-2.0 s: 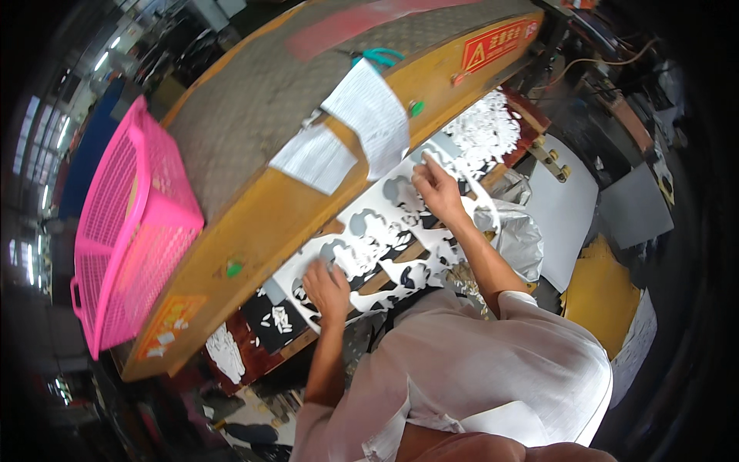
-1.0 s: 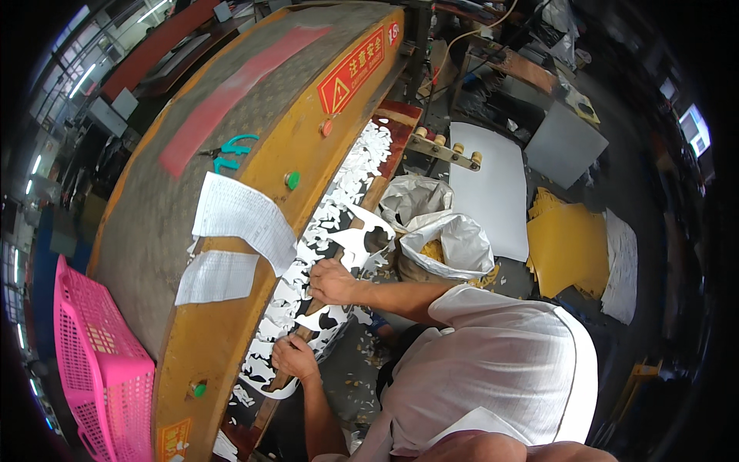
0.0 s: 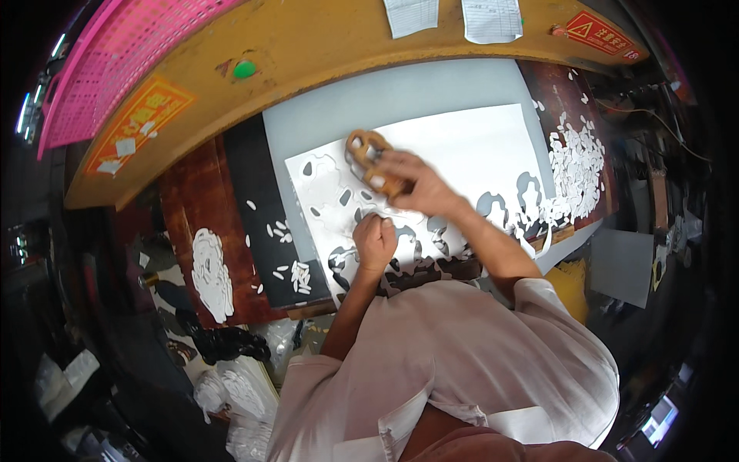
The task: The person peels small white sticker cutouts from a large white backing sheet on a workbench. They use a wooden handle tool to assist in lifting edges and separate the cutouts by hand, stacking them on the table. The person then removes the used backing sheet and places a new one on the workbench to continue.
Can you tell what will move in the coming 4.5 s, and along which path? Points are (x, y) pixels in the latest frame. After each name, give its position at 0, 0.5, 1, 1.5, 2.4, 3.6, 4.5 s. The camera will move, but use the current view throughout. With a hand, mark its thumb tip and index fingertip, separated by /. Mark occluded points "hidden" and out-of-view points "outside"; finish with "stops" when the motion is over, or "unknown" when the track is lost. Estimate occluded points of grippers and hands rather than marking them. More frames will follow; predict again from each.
wooden cutting die: (375, 164) (450, 146) (434, 152) (480, 145) (480, 145) (480, 145) (516, 100)
sliding wooden table with grey cutting board: (398, 167) (398, 167) (398, 167) (398, 167) (435, 206) (412, 168) (412, 168)
left hand: (388, 218)/(385, 225) (403, 212)/(394, 222) (405, 210)/(398, 218) (409, 203)/(406, 210) (426, 233)/(417, 235) (449, 207)/(447, 210) (466, 194)/(454, 193)
right hand: (392, 194)/(378, 163) (457, 180)/(448, 150) (438, 192)/(428, 169) (486, 165)/(482, 154) (519, 210)/(529, 186) (483, 188)/(490, 159) (521, 109)/(509, 82)

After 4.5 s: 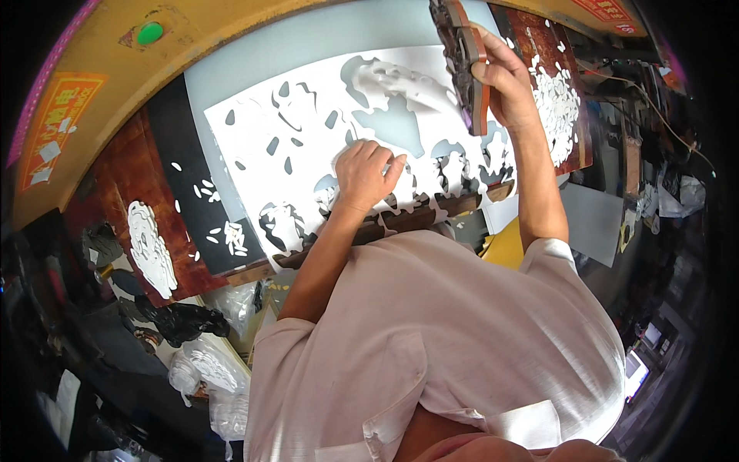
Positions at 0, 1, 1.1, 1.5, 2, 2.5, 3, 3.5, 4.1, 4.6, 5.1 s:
wooden cutting die: (464, 64) (438, 81) (431, 81) (430, 86) (444, 96) (438, 94) (451, 98) (471, 127) hidden hidden (439, 65)
large white sheet with cut holes: (352, 139) (352, 139) (352, 139) (352, 139) (352, 139) (352, 139) (352, 139) (352, 139) (368, 138) (357, 141) (350, 104)
sliding wooden table with grey cutting board: (341, 110) (341, 110) (341, 110) (341, 110) (341, 110) (341, 110) (341, 110) (341, 110) (362, 125) (345, 120) (337, 72)
left hand: (402, 157)/(388, 156) (379, 131)/(378, 127) (376, 129)/(376, 125) (373, 129)/(374, 126) (371, 128)/(372, 125) (370, 129)/(370, 125) (364, 128)/(366, 124) (383, 166)/(381, 158) (384, 175)/(373, 181) (391, 172)/(386, 173) (422, 168)/(419, 165)
right hand: (475, 67)/(464, 28) (445, 119)/(437, 80) (439, 116)/(429, 80) (440, 119)/(427, 88) (479, 79)/(486, 54) (455, 140)/(472, 101) (481, 149)/(498, 128) (499, 160)/(510, 136) (452, 163)/(456, 149) (453, 143)/(458, 131) (469, 106)/(478, 74)

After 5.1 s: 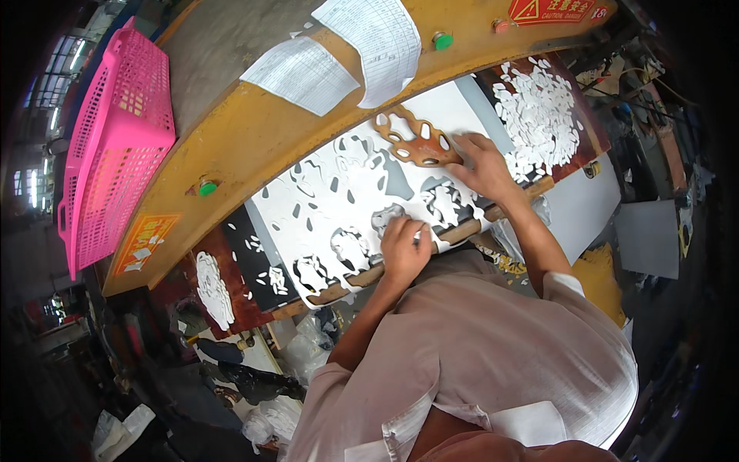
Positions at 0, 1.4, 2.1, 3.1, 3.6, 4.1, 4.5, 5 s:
wooden cutting die: (416, 140) (528, 128) (504, 95) (484, 98) stops
left hand: (425, 227)/(422, 226) (435, 187)/(429, 191) (428, 190)/(423, 195) (386, 211)/(387, 209) (270, 223)/(275, 227) (273, 203)/(278, 207) (275, 206)/(283, 216) (289, 230)/(296, 230)
right hand: (454, 166)/(454, 137) (551, 134)/(524, 122) (508, 86)/(498, 87) (455, 168)/(457, 158) (291, 212)/(279, 204) (283, 213)/(277, 203) (325, 249)/(324, 248) (305, 239)/(297, 236)

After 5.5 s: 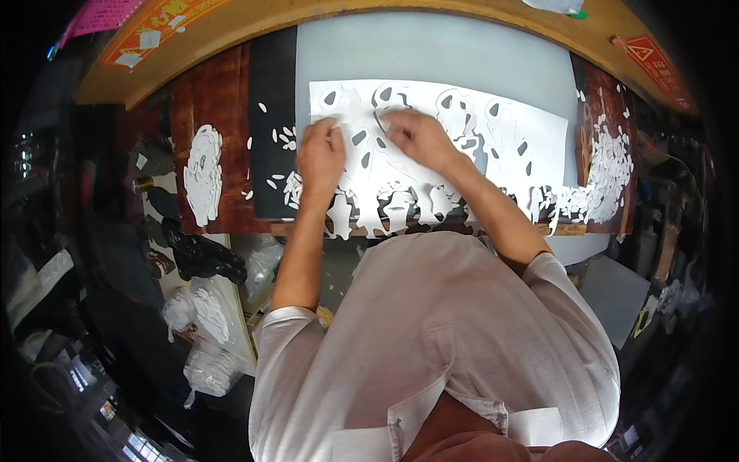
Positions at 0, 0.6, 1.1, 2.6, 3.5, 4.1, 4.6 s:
left hand: (333, 132)/(332, 122) (370, 120)/(375, 106) (375, 178)/(387, 178) (445, 154)/(427, 123) (428, 146)/(419, 127) (427, 147)/(424, 133) (426, 152)/(427, 134)
right hand: (391, 132)/(382, 117) (415, 196)/(416, 197) (412, 169)/(401, 156) (457, 134)/(453, 132) (459, 173)/(452, 165) (447, 169)/(436, 157) (446, 171)/(440, 162)

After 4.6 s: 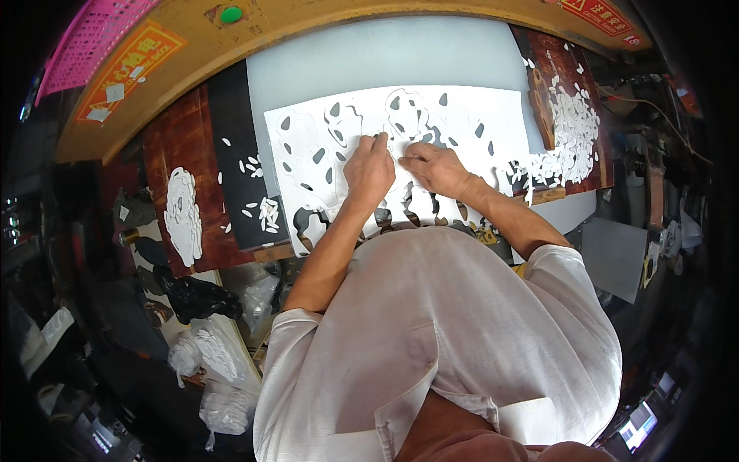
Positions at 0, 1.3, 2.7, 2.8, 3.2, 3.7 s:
left hand: (386, 154)/(384, 136) (429, 143)/(427, 118) (454, 159)/(456, 155) (459, 164)/(458, 155) (459, 168)/(462, 157) (456, 168)/(460, 162)
right hand: (409, 167)/(402, 160) (444, 134)/(432, 123) (467, 169)/(471, 165) (472, 172)/(477, 168) (510, 166)/(503, 155) (493, 170)/(489, 139)

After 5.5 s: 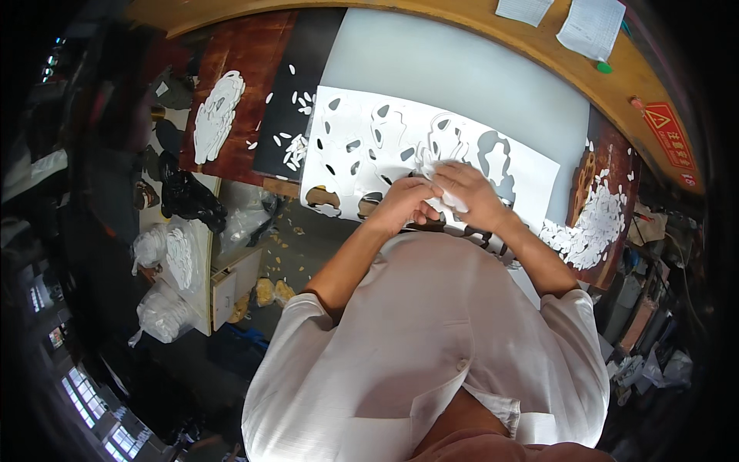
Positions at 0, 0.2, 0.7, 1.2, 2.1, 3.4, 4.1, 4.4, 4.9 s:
stack of white cutouts: (443, 167) (523, 83) (406, 153) (500, 27) (408, 56) (462, 113) (448, 119) (454, 128) (441, 147)
left hand: (427, 187)/(435, 192) (386, 200)/(389, 204) (393, 193)/(397, 198) (338, 179)/(342, 186) (331, 175)/(338, 185) (404, 133)/(414, 123) (398, 103)/(420, 105) (414, 138)/(415, 126) (411, 156)/(419, 128)
right hand: (454, 197)/(438, 172) (554, 87)/(547, 91) (417, 209)/(399, 175) (551, 43)/(542, 40) (428, 54)/(426, 58) (513, 102)/(499, 88) (491, 111)/(479, 97) (485, 134)/(488, 119) (461, 163)/(466, 148)

